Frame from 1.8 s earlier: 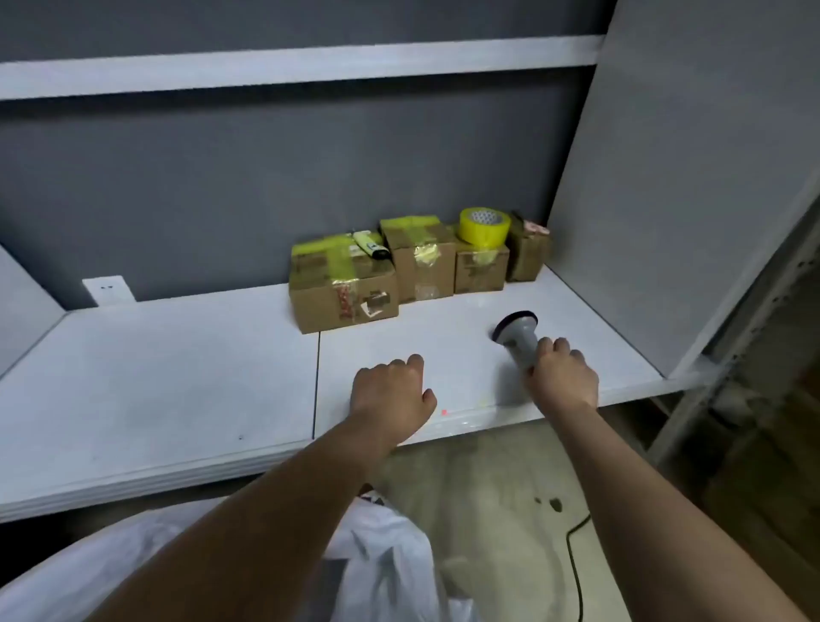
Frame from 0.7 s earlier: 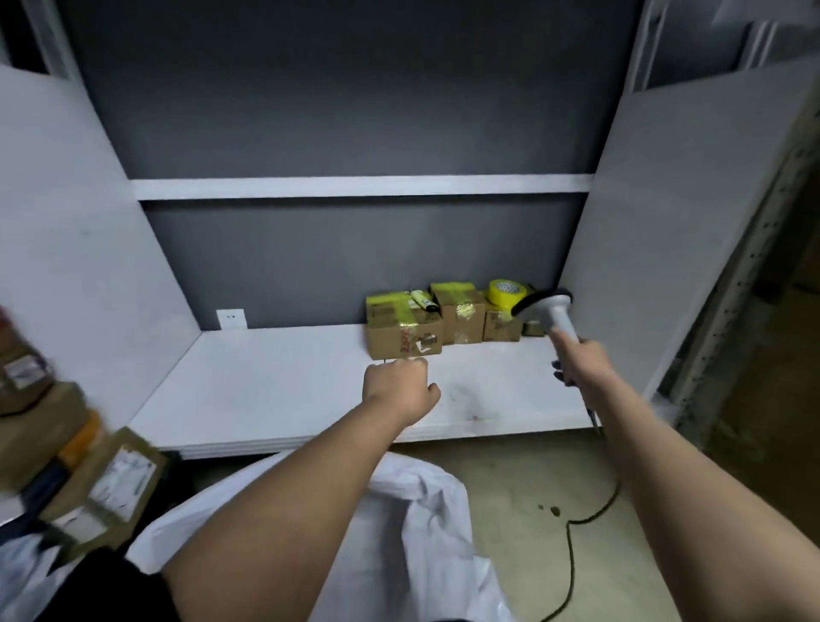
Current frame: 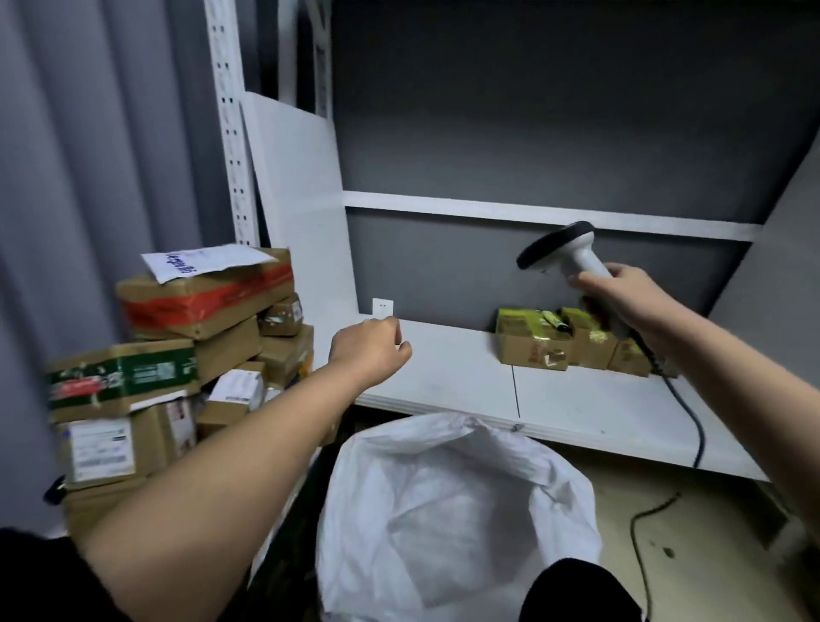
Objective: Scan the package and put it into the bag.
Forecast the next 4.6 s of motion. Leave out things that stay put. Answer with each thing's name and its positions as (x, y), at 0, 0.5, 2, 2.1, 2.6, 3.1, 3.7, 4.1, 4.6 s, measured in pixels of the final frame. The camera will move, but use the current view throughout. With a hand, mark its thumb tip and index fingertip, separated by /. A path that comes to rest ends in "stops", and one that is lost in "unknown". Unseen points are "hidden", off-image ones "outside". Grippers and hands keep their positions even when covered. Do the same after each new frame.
gray and black barcode scanner: (578, 259) (450, 317) (337, 340) (360, 343) (410, 406) (432, 415) (423, 426) (390, 465) (393, 463)
white padded envelope: (208, 260) (208, 260) (261, 176) (263, 154) (324, 390) (355, 413) (325, 414) (315, 408) (315, 410)
left hand: (403, 337)/(395, 337) (326, 383)/(317, 386) (194, 191)/(205, 171) (188, 179)/(200, 178) (267, 399)/(283, 391) (311, 427)/(322, 415) (298, 444)/(301, 426) (292, 449)/(299, 426) (294, 450)/(301, 428)
right hand: (571, 280)/(576, 287) (438, 328)/(442, 335) (320, 351)/(325, 351) (340, 354)/(344, 354) (387, 420)/(400, 423) (406, 426)/(416, 419) (400, 438)/(407, 441) (370, 477)/(391, 491) (374, 476)/(394, 490)

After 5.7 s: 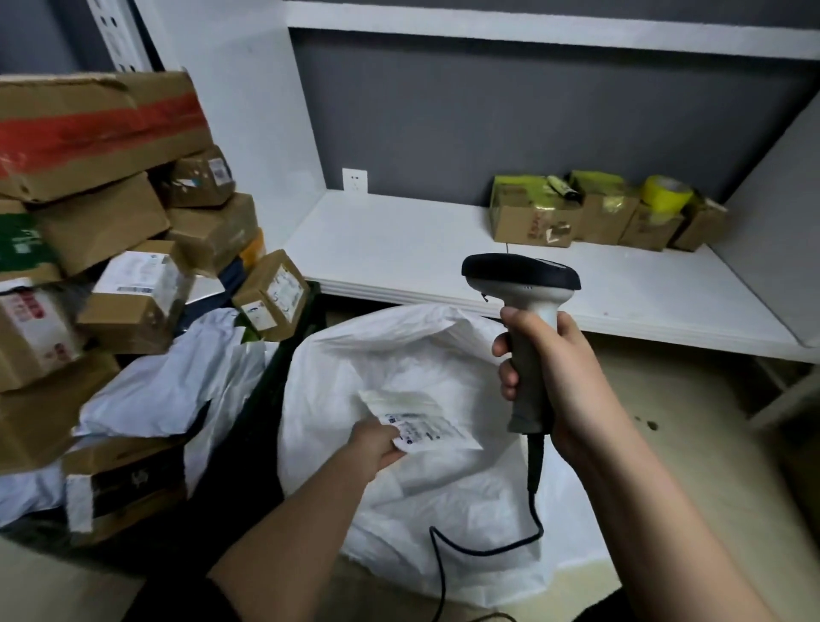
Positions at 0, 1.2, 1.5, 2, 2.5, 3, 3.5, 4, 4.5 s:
gray and black barcode scanner: (528, 308) (300, 274) (287, 277) (299, 277) (345, 278) (338, 326) (304, 343) (302, 342) (322, 341)
white padded envelope: (419, 422) (445, 389) stops
small tan envelope labeled 4032: (64, 77) (64, 77) (63, 66) (77, 29) (146, 148) (232, 301) (241, 310) (237, 313) (241, 319)
left hand: (401, 443)/(409, 429) (53, 68)/outside (74, 84)/(27, 79) (33, 35)/(19, 42) (126, 189)/(151, 192) (206, 344)/(215, 336) (247, 354)/(253, 344) (243, 355)/(249, 343) (247, 360)/(246, 351)
right hand: (500, 308)/(516, 317) (274, 280)/(293, 287) (266, 284)/(285, 288) (277, 286)/(296, 288) (310, 288)/(324, 296) (307, 333)/(320, 345) (272, 350)/(288, 368) (272, 351)/(288, 370) (291, 348)/(304, 350)

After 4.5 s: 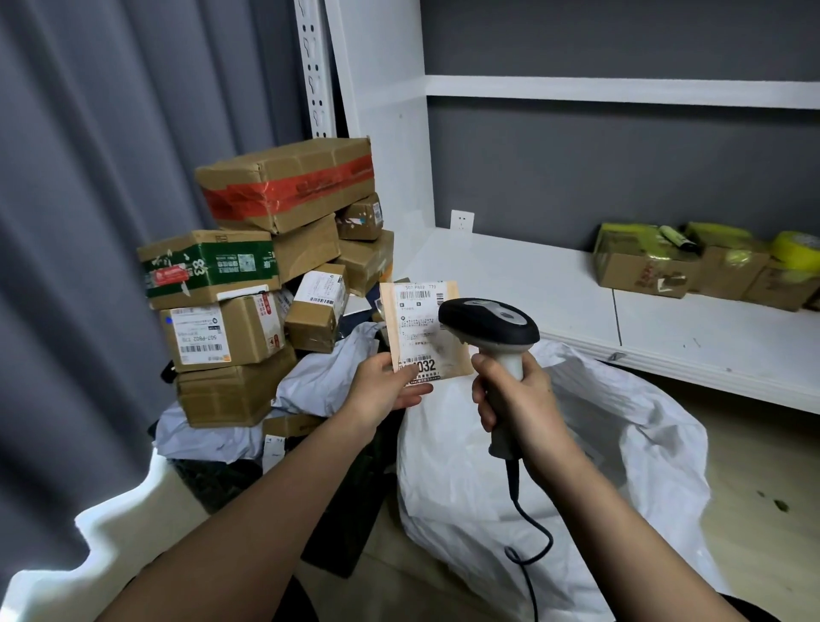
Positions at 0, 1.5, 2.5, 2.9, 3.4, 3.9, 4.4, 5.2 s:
gray and black barcode scanner: (497, 353) (593, 416) (436, 319) (379, 311) (381, 314) (486, 281) (538, 318) (526, 338)
small tan envelope labeled 4032: (422, 330) (528, 476) stops
cardboard box with green tape: (210, 267) (210, 267) (210, 267) (210, 265) (190, 258) (307, 241) (427, 324) (461, 420)
left hand: (416, 363)/(419, 356) (524, 463)/(516, 455) (243, 243)/(178, 212) (218, 257)/(134, 230) (191, 245)/(121, 228) (235, 228)/(300, 243) (351, 290)/(431, 332) (432, 399)/(433, 360)
right hand: (473, 355)/(480, 359) (583, 420)/(589, 418) (417, 324)/(425, 327) (359, 320)/(369, 321) (360, 324)/(369, 325) (442, 287)/(452, 287) (494, 329)/(498, 313) (492, 373)/(501, 335)

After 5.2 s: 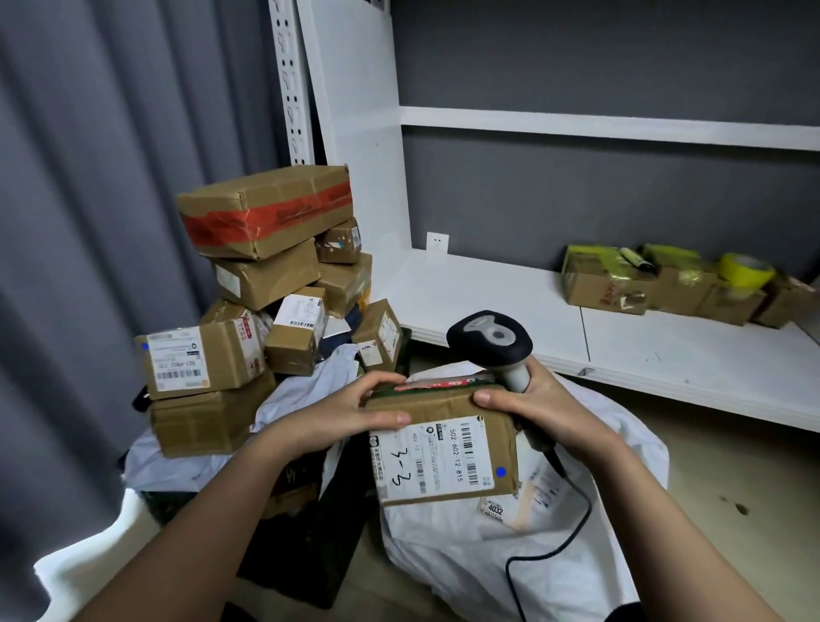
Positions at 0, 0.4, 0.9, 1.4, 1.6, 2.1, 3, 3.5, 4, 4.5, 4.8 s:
gray and black barcode scanner: (501, 358) (535, 337) (498, 356) (473, 370) (477, 369) (490, 369) (629, 449) (631, 447) (579, 361) (402, 336) (364, 347)
cardboard box with green tape: (442, 439) (429, 395) (390, 332) (384, 332) (382, 332) (396, 342) (545, 471) (572, 491) (546, 508) stops
left hand: (414, 419)/(414, 381) (395, 400)/(392, 390) (383, 368)/(381, 361) (385, 367)/(381, 360) (384, 367)/(380, 359) (393, 376)/(388, 371) (551, 494)/(511, 461) (573, 506)/(560, 487) (477, 407)/(468, 398) (221, 335)/(155, 303) (177, 331)/(125, 332)
right hand: (471, 393)/(478, 355) (506, 342)/(519, 343) (470, 359)/(485, 386) (452, 378)/(475, 402) (456, 378)/(478, 401) (469, 374)/(483, 374) (616, 452)/(628, 455) (620, 452)/(628, 451) (558, 365)/(571, 368) (385, 342)/(400, 346) (345, 353)/(357, 355)

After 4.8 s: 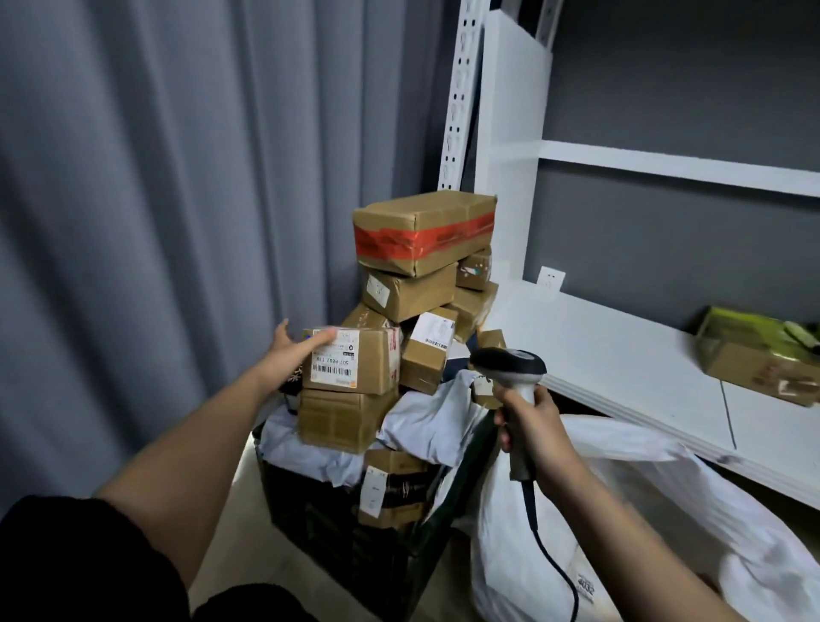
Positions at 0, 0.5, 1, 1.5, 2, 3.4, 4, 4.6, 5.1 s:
gray and black barcode scanner: (515, 385) (506, 391) (652, 405) (671, 410) (653, 424) (655, 443) outside outside (784, 560)
small cardboard box with white label: (351, 358) (356, 356) (528, 353) (582, 402) (562, 447) (520, 368) (604, 449) (634, 526) (661, 546)
left hand: (340, 331)/(291, 321) (339, 335)/(328, 315) (498, 366)/(497, 366) (597, 444)/(566, 422) (524, 424)/(521, 420) (511, 397)/(501, 384) (598, 470)/(589, 462) (638, 548)/(620, 524) (655, 580)/(643, 561)
right hand: (495, 387)/(506, 392) (483, 394)/(497, 398) (597, 384)/(616, 381) (621, 406)/(628, 399) (630, 430)/(632, 422) (621, 444)/(652, 482) outside (805, 557)/(819, 558) (767, 559)/(781, 560)

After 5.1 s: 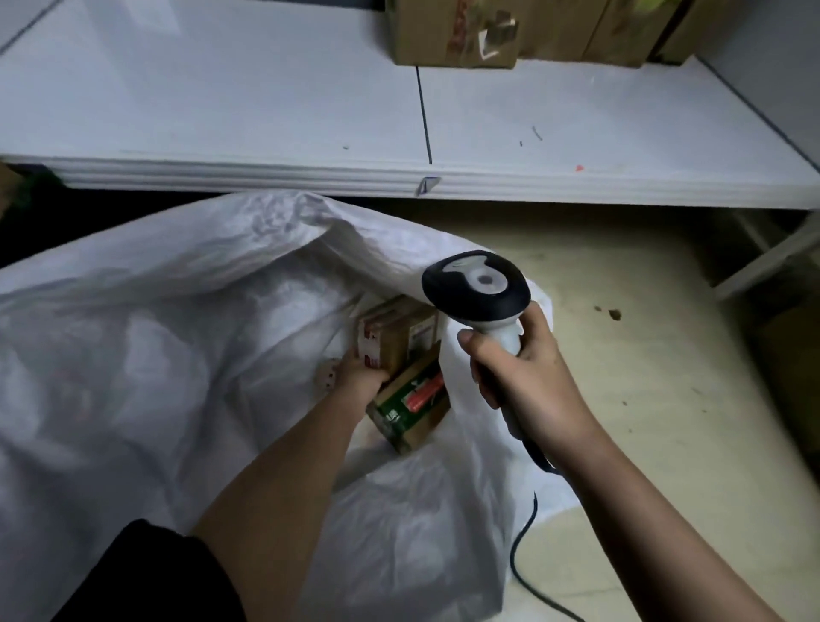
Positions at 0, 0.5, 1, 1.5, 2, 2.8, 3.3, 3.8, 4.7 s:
small cardboard box with white label: (396, 333) (383, 359) stops
left hand: (392, 381)/(382, 362) (255, 374)/(258, 387) unknown

